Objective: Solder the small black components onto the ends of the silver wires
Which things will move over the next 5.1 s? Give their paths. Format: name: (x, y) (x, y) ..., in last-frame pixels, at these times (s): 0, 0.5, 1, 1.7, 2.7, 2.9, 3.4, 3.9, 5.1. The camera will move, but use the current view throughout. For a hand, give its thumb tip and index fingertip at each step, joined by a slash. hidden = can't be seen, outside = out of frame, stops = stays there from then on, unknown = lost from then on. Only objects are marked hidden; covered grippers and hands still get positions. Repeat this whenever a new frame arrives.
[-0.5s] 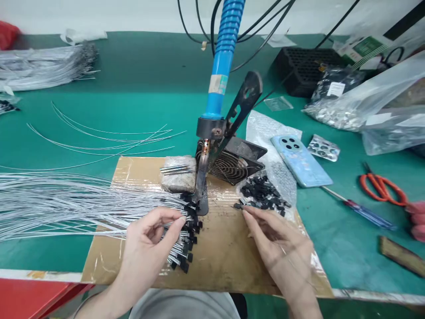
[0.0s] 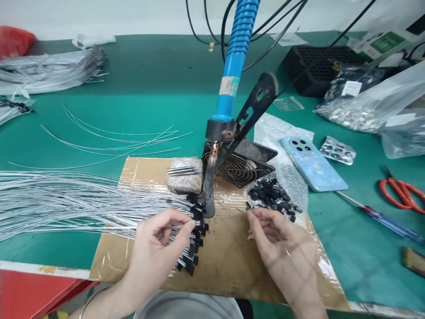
small black component: (249, 209) (215, 226) (210, 222) (210, 222) (208, 225) (209, 225) (209, 226) (208, 226) (201, 210)
silver wire with metal end: (175, 229) (179, 227) (180, 223) (179, 222) (181, 226) (182, 227) (181, 226) (182, 227) (182, 212)
thin solder wire: (287, 253) (256, 250) (252, 247) (251, 247) stops
left hand: (189, 223)/(191, 229) (193, 223)/(192, 233) (194, 218)/(195, 227) (195, 218)/(196, 226) (199, 223)/(200, 231) (199, 224)/(201, 233) (201, 222)/(200, 232) (201, 223)/(200, 235) (200, 208)/(199, 217)
right hand: (248, 214)/(249, 214) (215, 217)/(215, 222) (212, 216)/(211, 218) (213, 216)/(211, 220) (210, 218)/(208, 222) (210, 217)/(209, 221) (211, 219)/(209, 223) (211, 220)/(209, 224) (229, 221)/(232, 237)

